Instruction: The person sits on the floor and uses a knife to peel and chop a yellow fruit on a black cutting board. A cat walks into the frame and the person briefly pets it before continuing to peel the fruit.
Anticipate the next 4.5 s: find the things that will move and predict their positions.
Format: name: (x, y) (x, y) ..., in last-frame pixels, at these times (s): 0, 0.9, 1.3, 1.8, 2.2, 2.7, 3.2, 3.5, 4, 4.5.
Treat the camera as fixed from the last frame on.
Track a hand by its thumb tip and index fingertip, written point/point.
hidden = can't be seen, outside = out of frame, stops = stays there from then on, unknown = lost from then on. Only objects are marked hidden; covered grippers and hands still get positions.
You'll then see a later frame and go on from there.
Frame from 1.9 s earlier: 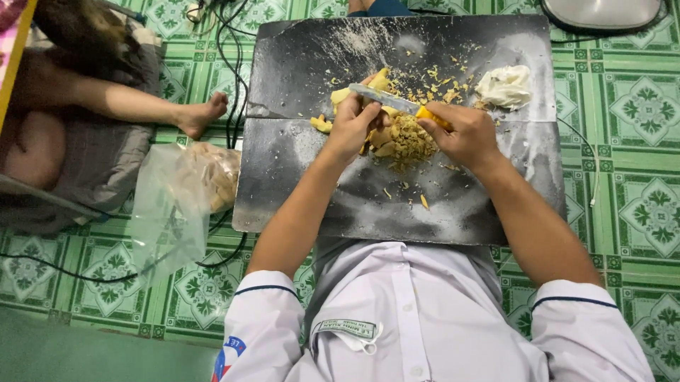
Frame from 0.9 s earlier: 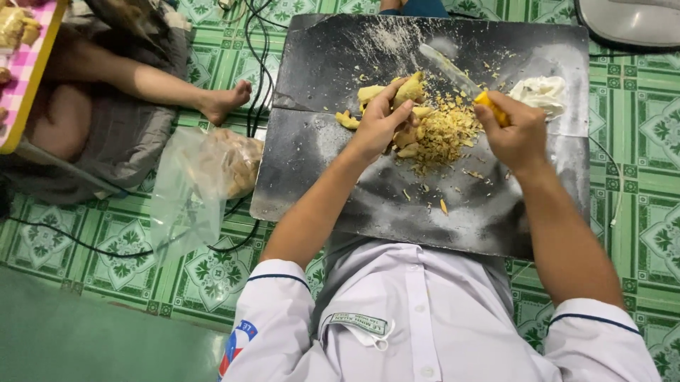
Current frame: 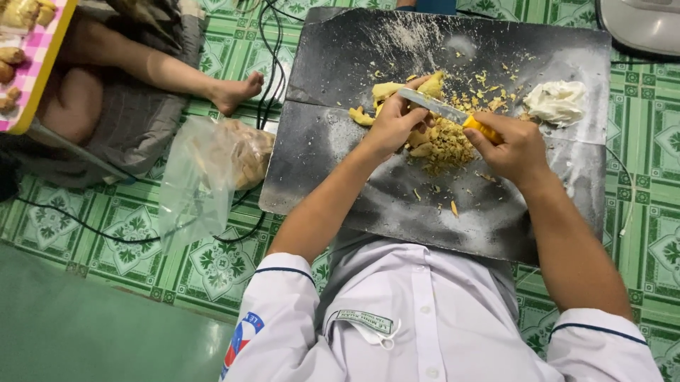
knife with yellow handle: (448, 112) (449, 114) (448, 113) (476, 88) (470, 100) (463, 107) (460, 107) (457, 110) (456, 108) (496, 77)
left hand: (421, 111)/(427, 78) (423, 109)/(430, 74) (426, 108)/(432, 72) (436, 104)/(440, 78) (436, 104)/(442, 84) (438, 107)/(442, 77) (434, 108)/(440, 87) (432, 109)/(435, 76) (431, 109)/(433, 76) (433, 107)/(440, 80)
right hand: (466, 129)/(473, 119) (464, 132)/(474, 122) (467, 131)/(476, 118) (494, 111)/(503, 100) (490, 117)/(496, 105) (485, 122)/(491, 111) (485, 124)/(491, 109) (479, 125)/(483, 111) (476, 125)/(482, 110) (507, 103)/(513, 92)

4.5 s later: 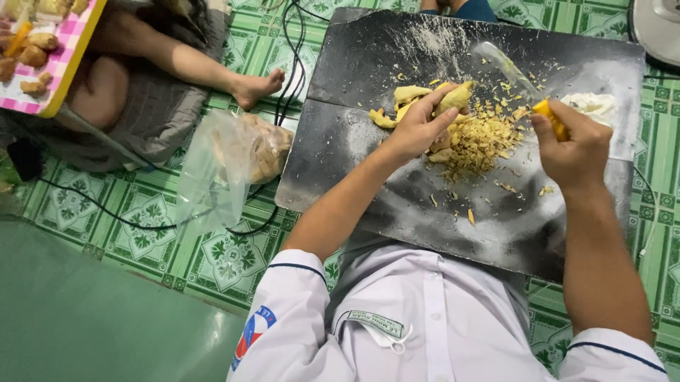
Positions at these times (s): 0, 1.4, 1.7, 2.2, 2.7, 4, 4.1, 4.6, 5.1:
knife with yellow handle: (523, 86) (506, 100) (511, 97) (488, 109) (507, 95) (495, 104) (500, 100) (465, 123) (459, 126)
piece of yellow ginger root: (455, 99) (455, 99) (455, 103) (449, 107) (447, 107) (435, 103) (436, 104) (445, 101) (447, 100)
left hand: (456, 113)/(464, 86) (456, 115)/(462, 88) (457, 118)/(464, 87) (449, 120)/(452, 95) (447, 122)/(453, 92) (445, 116)/(438, 88) (446, 117)/(440, 91) (440, 110)/(449, 118) (441, 120)/(451, 117)
right hand: (533, 113)/(540, 101) (521, 120)/(529, 108) (524, 120)/(531, 108) (513, 129)/(509, 118) (522, 120)/(518, 114) (509, 129)/(510, 121) (511, 126)/(511, 120) (485, 138)/(489, 131) (482, 140)/(484, 136)

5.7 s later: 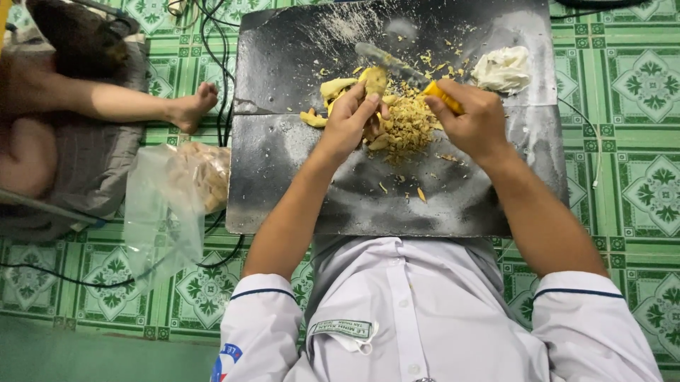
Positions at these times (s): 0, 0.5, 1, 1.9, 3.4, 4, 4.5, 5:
knife with yellow handle: (411, 74) (395, 94) (396, 94) (423, 70) (413, 76) (414, 90) (418, 77) (417, 72)
left hand: (374, 94)/(375, 80) (368, 93)/(379, 88) (368, 90)/(379, 104) (369, 92)/(373, 70) (372, 94)/(375, 73) (372, 96)/(377, 75) stops

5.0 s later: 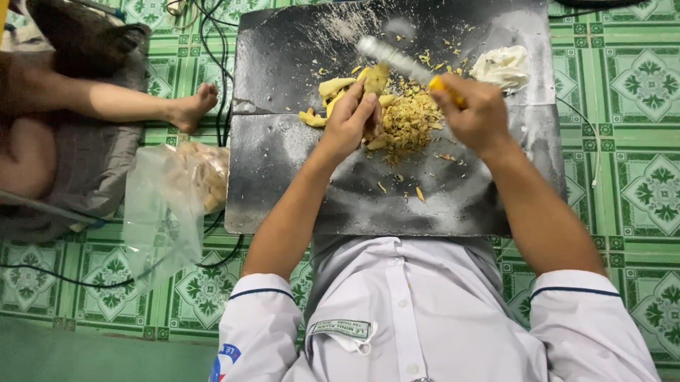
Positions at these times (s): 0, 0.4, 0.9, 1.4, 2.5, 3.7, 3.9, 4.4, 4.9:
knife with yellow handle: (415, 72) (410, 85) (423, 68) (429, 65) (427, 67) (404, 93) (417, 78) (400, 97) (430, 58)
left hand: (370, 95)/(379, 76) (374, 100)/(383, 91) (373, 98)/(381, 75) (372, 97)/(377, 76) (371, 97)/(380, 74) (364, 98)/(376, 82) (367, 95)/(377, 81) (369, 93)/(379, 115) (369, 95)/(375, 70)
right hand: (433, 93)/(437, 85) (434, 96)/(433, 91) (441, 87)/(439, 83) (441, 90)/(449, 78) (442, 91)/(444, 82) (424, 105)/(432, 91) (433, 100)/(442, 86) (424, 108)/(429, 100) (450, 85)/(446, 81)

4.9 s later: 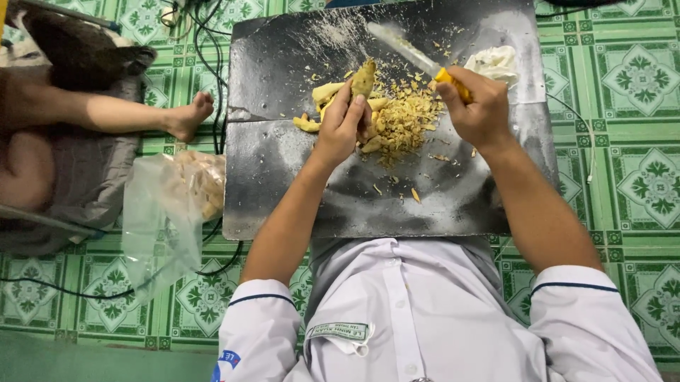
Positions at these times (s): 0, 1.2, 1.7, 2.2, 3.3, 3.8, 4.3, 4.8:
knife with yellow handle: (420, 60) (396, 108) (438, 69) (427, 74) (420, 86) (415, 97) (440, 60) (408, 88)
piece of yellow ginger root: (363, 80) (366, 84) (362, 83) (350, 73) (350, 79) (355, 78) (364, 85) (371, 90)
left hand: (361, 99)/(366, 74) (359, 106)/(369, 75) (357, 100)/(371, 80) (355, 93)/(350, 63) (360, 98)/(345, 68) (360, 100)/(348, 68) (367, 103)/(359, 72) (374, 108)/(374, 82)
right hand: (440, 87)/(436, 83) (416, 115)/(421, 103) (460, 86)/(461, 76) (447, 88)/(456, 75) (439, 96)/(445, 89) (438, 102)/(442, 92) (453, 84)/(457, 73) (433, 101)/(434, 94)

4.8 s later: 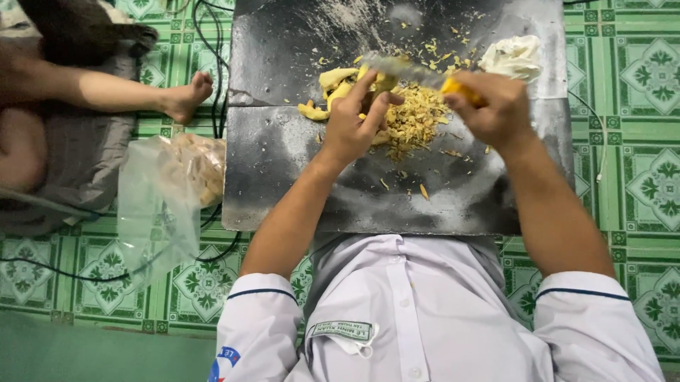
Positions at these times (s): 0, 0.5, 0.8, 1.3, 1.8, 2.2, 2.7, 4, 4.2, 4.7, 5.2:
knife with yellow handle: (424, 76) (405, 95) (411, 86) (412, 89) (434, 62) (428, 73) (407, 92) (410, 87) (426, 62) (419, 75) (430, 60)
piece of yellow ginger root: (385, 77) (388, 71) (384, 65) (380, 66) (378, 68) (380, 72) (379, 66) (378, 63) (375, 67) (376, 65) (379, 71)
left hand: (387, 97)/(388, 68) (381, 102)/(381, 77) (383, 89)/(385, 86) (379, 94)/(376, 60) (378, 89)/(381, 61) (379, 93)/(378, 60) (375, 90)/(372, 61) (370, 86)/(371, 59) (371, 84)/(368, 57) (374, 86)/(376, 63) (377, 87)/(378, 55)
right hand: (450, 92)/(450, 84) (430, 107)/(434, 94) (433, 105)/(438, 89) (440, 98)/(441, 88) (454, 88)/(448, 84) (449, 89)/(446, 87) (430, 100)/(431, 94) (434, 99)/(437, 92) (439, 86)/(443, 79) (443, 89)/(443, 79) (454, 81)/(452, 75)

